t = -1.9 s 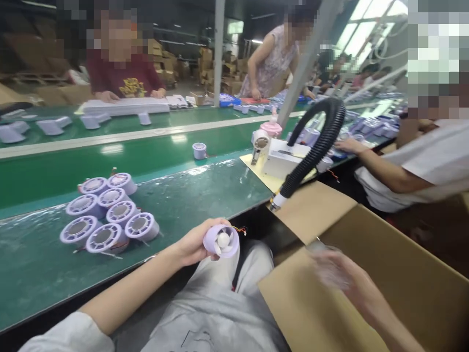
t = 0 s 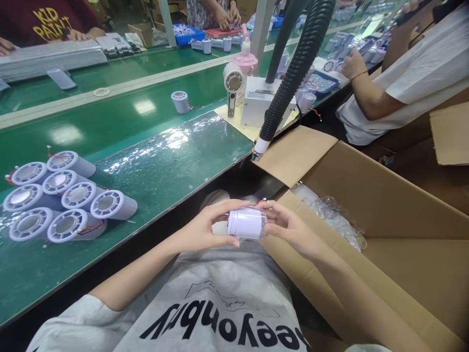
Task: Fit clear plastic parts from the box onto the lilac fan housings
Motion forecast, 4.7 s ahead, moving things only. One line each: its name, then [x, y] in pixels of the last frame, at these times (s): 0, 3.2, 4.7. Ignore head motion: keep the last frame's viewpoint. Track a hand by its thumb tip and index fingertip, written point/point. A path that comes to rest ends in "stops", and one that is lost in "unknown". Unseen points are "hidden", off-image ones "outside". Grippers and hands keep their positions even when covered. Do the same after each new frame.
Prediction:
lilac fan housing: [245, 224] [126, 94] [126, 94]
lilac fan housing: [114, 205] [171, 198] [229, 215]
clear plastic part: hidden [272, 213] [245, 221]
left hand: [241, 248]/[252, 204] [174, 194]/[174, 189] [240, 228]/[238, 205]
right hand: [261, 226]/[254, 211] [266, 221]/[255, 204] [243, 224]/[245, 229]

